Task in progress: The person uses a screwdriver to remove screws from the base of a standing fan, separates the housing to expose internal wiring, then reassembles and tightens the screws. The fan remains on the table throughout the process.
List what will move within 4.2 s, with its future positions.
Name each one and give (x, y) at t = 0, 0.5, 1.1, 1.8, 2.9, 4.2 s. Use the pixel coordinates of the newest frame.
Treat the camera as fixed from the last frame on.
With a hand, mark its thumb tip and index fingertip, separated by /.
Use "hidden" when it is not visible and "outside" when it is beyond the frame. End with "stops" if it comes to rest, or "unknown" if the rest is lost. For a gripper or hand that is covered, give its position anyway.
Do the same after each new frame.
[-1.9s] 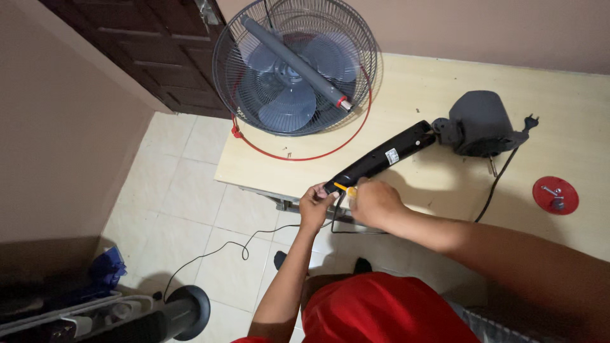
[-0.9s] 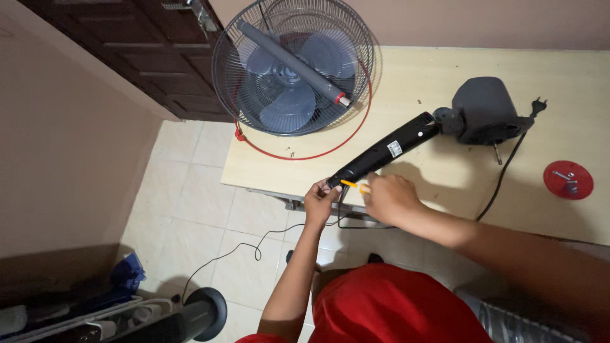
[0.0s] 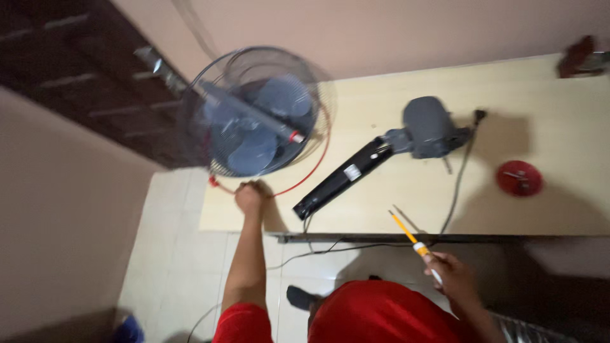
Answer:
yellow and white screwdriver: (419, 248) (410, 249) (370, 255) (360, 293) (385, 287) (406, 213)
small dark screw: hidden hidden hidden (312, 248) (335, 245) (360, 180)
left hand: (252, 180)/(254, 184) (253, 180)/(253, 180) (289, 210)/(288, 205) (302, 250)/(305, 241) (324, 238)/(329, 238) (354, 175)/(359, 175)
right hand: (429, 259)/(426, 259) (420, 257)/(416, 257) (382, 269)/(378, 263) (372, 314)/(368, 303) (396, 306)/(399, 292) (422, 218)/(414, 223)

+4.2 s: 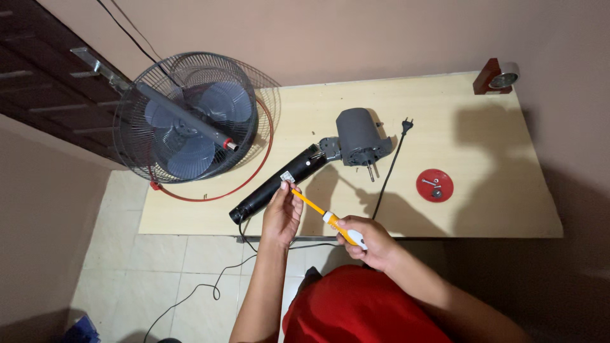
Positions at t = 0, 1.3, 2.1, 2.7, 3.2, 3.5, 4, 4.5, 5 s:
yellow and white screwdriver: (330, 218) (338, 211) (355, 194) (347, 186) (343, 181) (339, 178) (335, 177) (333, 177) (330, 176)
small dark screw: (290, 189) (305, 186) (319, 174) (319, 171) (316, 170) hidden hidden hidden hidden
left hand: (283, 185)/(289, 184) (302, 186)/(310, 184) (292, 197)/(269, 177) stops
right hand: (343, 223)/(338, 227) (351, 226)/(352, 219) (366, 204)/(366, 196) (353, 193)/(358, 184) (346, 186)/(352, 177) (344, 184)/(349, 175) (340, 182)/(345, 174) (336, 181)/(340, 172) (333, 181)/(334, 172)

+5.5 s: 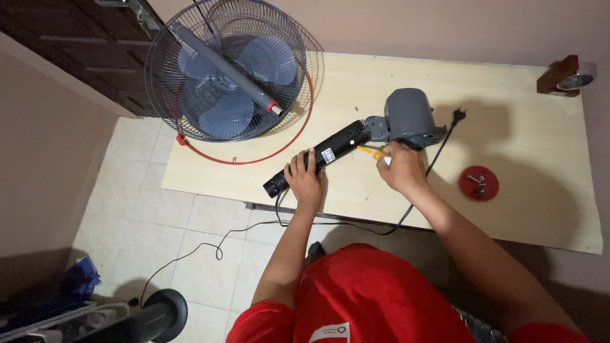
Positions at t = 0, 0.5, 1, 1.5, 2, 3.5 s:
right hand: (380, 160)/(386, 149) (380, 157)/(387, 155) (379, 153)/(390, 146) (376, 151)/(388, 141) (376, 149)/(386, 138) (376, 146)/(390, 143)

